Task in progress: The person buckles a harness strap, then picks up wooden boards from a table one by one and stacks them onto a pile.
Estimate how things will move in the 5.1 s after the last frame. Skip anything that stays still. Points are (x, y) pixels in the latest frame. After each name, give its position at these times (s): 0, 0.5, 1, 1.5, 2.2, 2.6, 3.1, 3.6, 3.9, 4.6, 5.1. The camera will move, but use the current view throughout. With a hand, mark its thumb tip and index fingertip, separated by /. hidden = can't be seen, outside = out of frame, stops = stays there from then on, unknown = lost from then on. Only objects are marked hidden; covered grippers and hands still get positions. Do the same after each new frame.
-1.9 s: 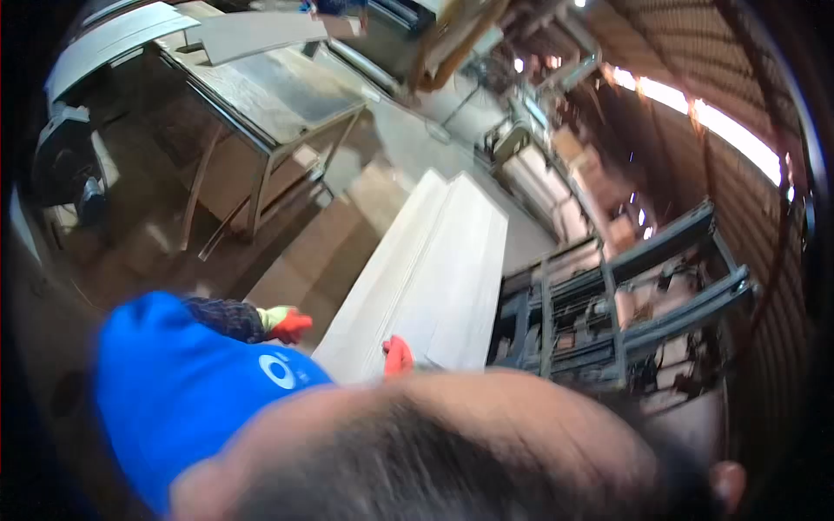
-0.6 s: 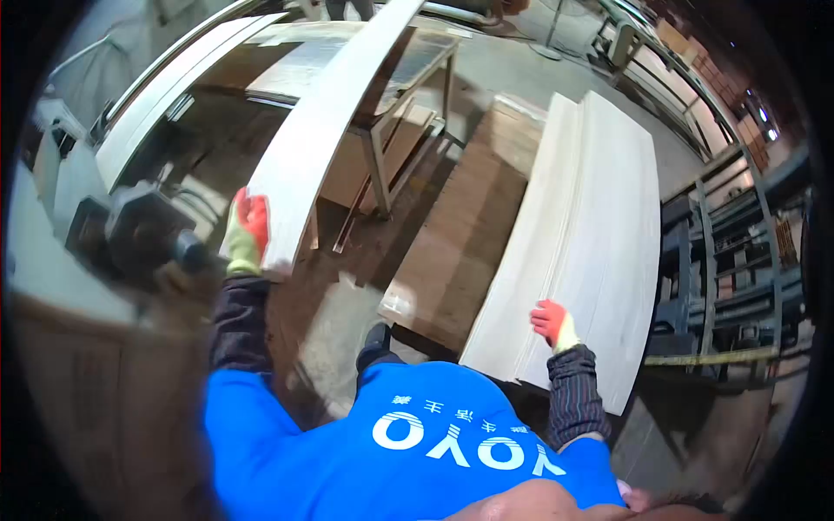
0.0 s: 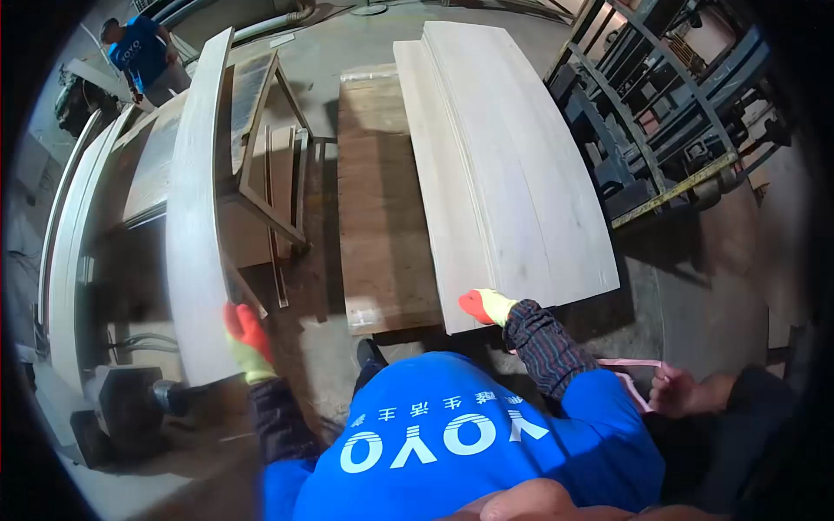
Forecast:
left hand: (236, 313)/(224, 307) (337, 327)/(329, 312) (386, 365)/(383, 346) (366, 362)/(358, 347) (370, 373)/(362, 365) (352, 395)/(353, 398) (319, 380)/(325, 383) (329, 391)/(328, 391) (327, 396)/(330, 398) (285, 400)/(283, 403) (241, 421)/(235, 418)
right hand: (460, 302)/(466, 304) (526, 313)/(531, 311) (476, 329)/(479, 337) (504, 339)/(500, 347) (517, 332)/(513, 338) (525, 334)/(521, 342) (514, 318)/(511, 322) (521, 311)/(517, 316) (465, 271)/(467, 279) (339, 237)/(349, 242) (348, 197)/(353, 201)

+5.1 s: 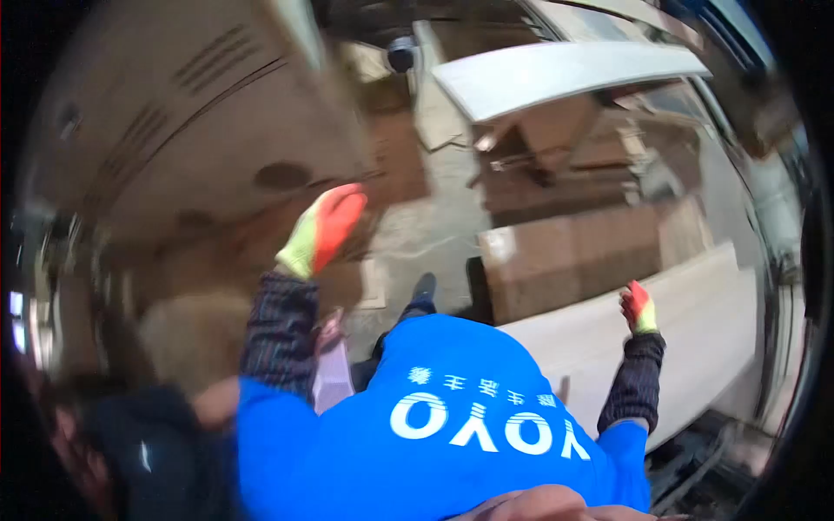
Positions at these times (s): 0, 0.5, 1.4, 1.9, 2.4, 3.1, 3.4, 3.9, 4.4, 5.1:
long pale wooden board: (584, 66) (584, 66) (584, 66) (584, 66) (584, 66) (584, 66) (584, 66) (584, 66) (594, 58) (628, 157)
left hand: (358, 209)/(359, 194) (559, 228)/(580, 211) (437, 287)/(444, 274) (455, 371)/(470, 380) (450, 369)/(470, 377) (463, 362)/(465, 360) (416, 365)/(422, 356) (425, 84)/(432, 89) (461, 58)/(469, 67) (535, 240)/(535, 238)
right hand: (631, 282)/(624, 285) (674, 330)/(658, 366) (500, 379)/(498, 395) (478, 386)/(481, 411) (490, 381)/(492, 408) (512, 400)/(523, 395) (594, 312)/(586, 316) (565, 280)/(554, 285) (533, 144)/(516, 146) (577, 310)/(575, 290)

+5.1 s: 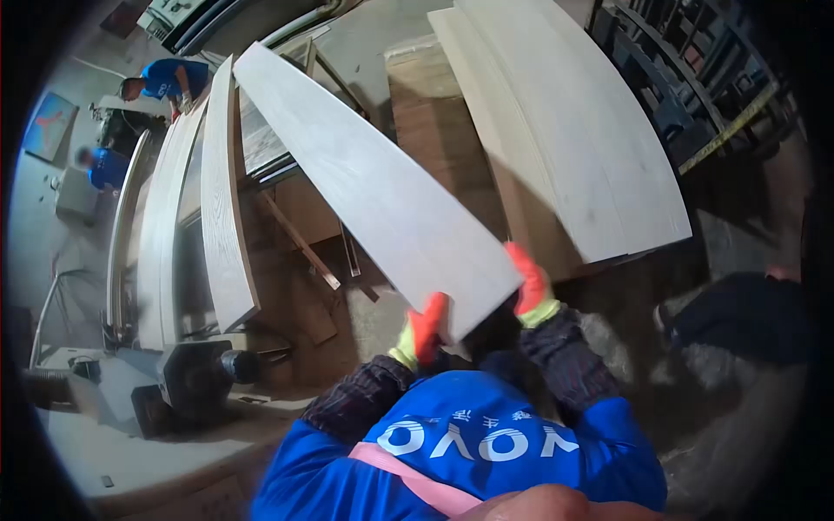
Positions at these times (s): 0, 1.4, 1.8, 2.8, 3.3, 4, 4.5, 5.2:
long pale wooden board: (352, 163) (486, 174) (517, 177) (492, 128) stops
long pale wood-grain board: (219, 182) (219, 182) (219, 182) (219, 182) (219, 182) (246, 198) (364, 233) (383, 269)
left hand: (441, 302)/(439, 296) (451, 146)/(452, 149) (491, 147)/(508, 155) (478, 252)/(480, 259) (254, 328)/(250, 322) (263, 298)/(278, 289) (274, 255)/(288, 246) (306, 237)/(332, 219)
right hand: (523, 252)/(501, 250) (606, 438)/(593, 429) (600, 394)/(587, 388) (568, 300)/(552, 297) (358, 239)/(351, 243) (291, 257)/(289, 264) (624, 406)/(612, 387) outside

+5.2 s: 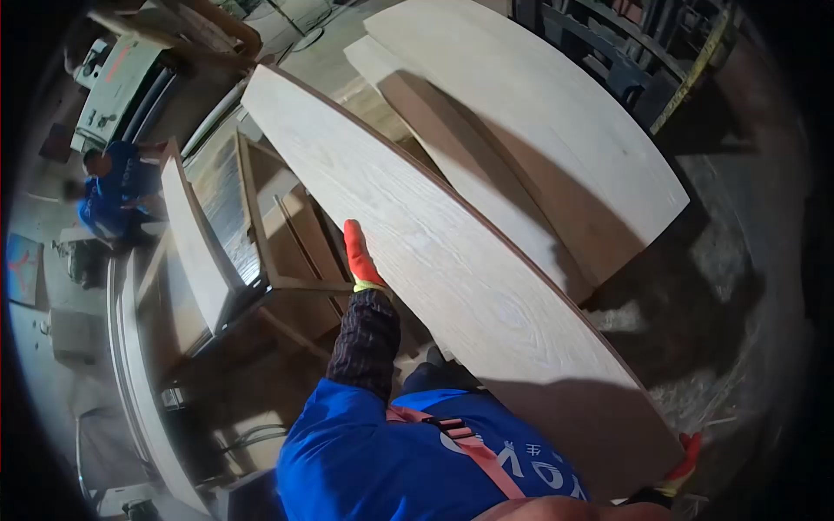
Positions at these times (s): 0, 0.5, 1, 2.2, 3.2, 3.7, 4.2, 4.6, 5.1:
long pale wood-grain board: (430, 254) (496, 204) (471, 176) (471, 164) stops
long pale wooden board: (193, 241) (193, 241) (193, 241) (193, 241) (338, 263) (369, 270) (402, 264) (477, 266) (464, 250)
left hand: (350, 230)/(367, 215) (459, 193)/(460, 196) (483, 208)/(499, 220) (215, 412)/(222, 409) (401, 329)/(418, 325) (314, 282)/(337, 260) (366, 258)/(375, 256) (438, 296)/(450, 296) (474, 298)/(480, 301)
right hand: (696, 439)/(688, 432) (669, 418)/(652, 420) (609, 301)/(596, 296) (337, 324)/(337, 335) (548, 264)/(526, 267) (740, 390)/(731, 379) (639, 464)/(624, 457) (623, 458)/(610, 454) (553, 354)/(547, 350)

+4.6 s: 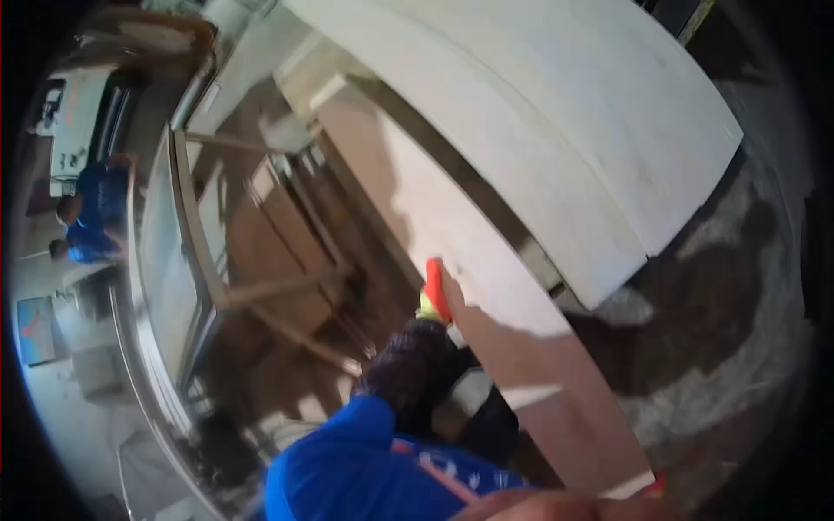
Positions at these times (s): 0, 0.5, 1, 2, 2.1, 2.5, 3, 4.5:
long pale wooden board: (469, 260) (470, 203) (395, 156) stops
long pale wooden board: hidden hidden hidden (170, 350) (167, 357) (182, 354) (244, 354) (510, 176)
left hand: (430, 282)/(449, 273) (484, 262)/(493, 262) (467, 245)/(472, 244) (228, 461)/(246, 464) (229, 462)/(249, 467) (260, 450)/(270, 432) (433, 472)/(459, 414) (391, 161)/(406, 156)
right hand: (655, 462)/(642, 454) (586, 318)/(579, 311) (578, 297)/(572, 294) (351, 406)/(370, 406) (321, 424)/(342, 423) (289, 412)/(299, 404) (731, 218)/(675, 199) (724, 471)/(713, 459)

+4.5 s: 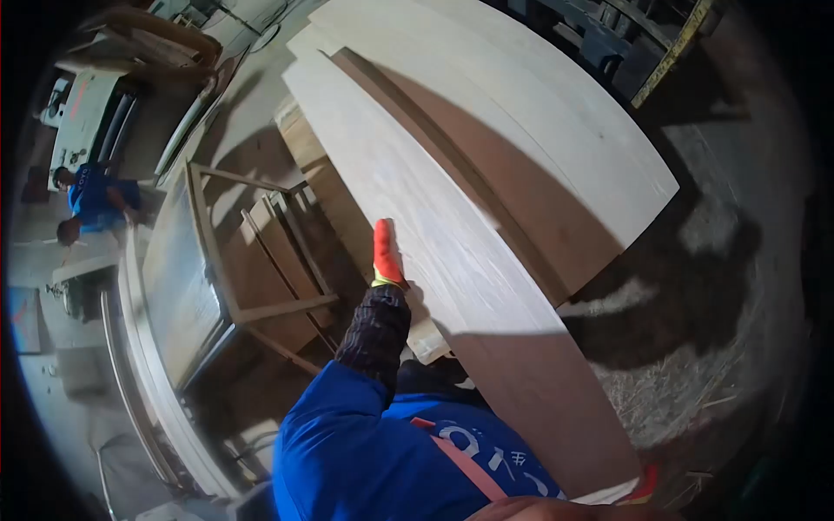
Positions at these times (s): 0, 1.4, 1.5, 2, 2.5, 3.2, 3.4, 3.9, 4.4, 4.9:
long pale wooden board: (437, 247) (440, 172) (440, 172) (446, 146) (393, 166) (190, 247) (190, 247) (190, 247) hidden hidden
long pale wooden board: hidden hidden hidden hidden hidden (117, 391) (117, 391) (117, 391) (117, 391) (163, 386)
left hand: (378, 230)/(387, 223) (460, 263)/(453, 266) (448, 288)/(442, 292) (393, 424)/(392, 431) (360, 476)/(362, 480) (368, 463)/(370, 459) (393, 472)/(387, 468) (372, 463)/(378, 467) (294, 456)/(298, 447) (226, 436)/(226, 435)
right hand: (653, 460)/(640, 450) (634, 203)/(644, 194) (633, 186)/(645, 177) (526, 279)/(533, 256) (514, 282)/(526, 265) (440, 359)/(445, 352) (474, 346)/(478, 340) (509, 330)/(513, 324) (486, 341)/(492, 338) (342, 397)/(345, 387)

